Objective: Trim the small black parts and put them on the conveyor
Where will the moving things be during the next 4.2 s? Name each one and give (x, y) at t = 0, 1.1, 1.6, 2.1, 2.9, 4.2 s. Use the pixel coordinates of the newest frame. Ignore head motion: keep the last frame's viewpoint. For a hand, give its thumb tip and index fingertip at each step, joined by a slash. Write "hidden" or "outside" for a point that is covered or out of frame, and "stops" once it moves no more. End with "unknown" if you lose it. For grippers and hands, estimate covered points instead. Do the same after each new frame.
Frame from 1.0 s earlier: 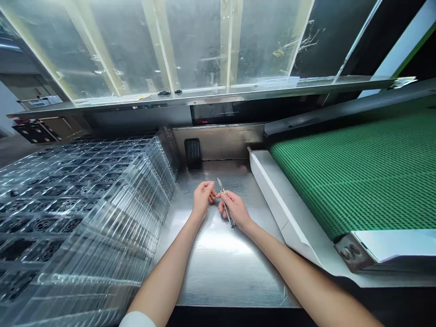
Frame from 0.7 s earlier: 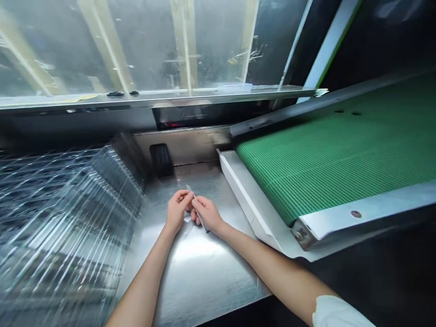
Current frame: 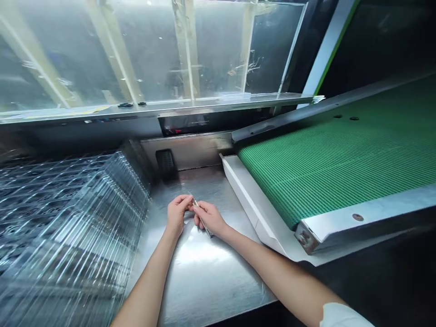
cream-handled utility knife: (202, 217) (193, 212) stops
left hand: (194, 196)/(193, 199) (184, 193)/(183, 198) (181, 193)/(180, 197) (179, 193)/(179, 197) (181, 193)/(180, 197) (175, 189)/(177, 198)
right hand: (193, 205)/(192, 212) (183, 213)/(189, 206) (184, 214)/(190, 206) unknown

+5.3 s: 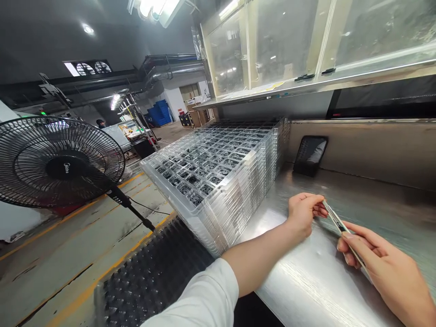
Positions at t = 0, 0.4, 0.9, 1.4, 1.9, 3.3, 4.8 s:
cream-handled utility knife: (345, 235) (347, 234) (347, 234) (347, 225) (354, 227) (351, 221) (363, 223)
left hand: (327, 193)/(321, 202) (326, 193)/(321, 201) (323, 195)/(315, 195) (325, 191)/(321, 193) (329, 193)/(325, 194) (317, 187)/(321, 193) (331, 199)/(327, 201)
right hand: (341, 232)/(335, 226) (345, 231)/(339, 226) (345, 231)/(339, 227) (345, 229)/(341, 221) (351, 231)/(344, 218) (358, 232)/(351, 219) (367, 235)/(359, 221)

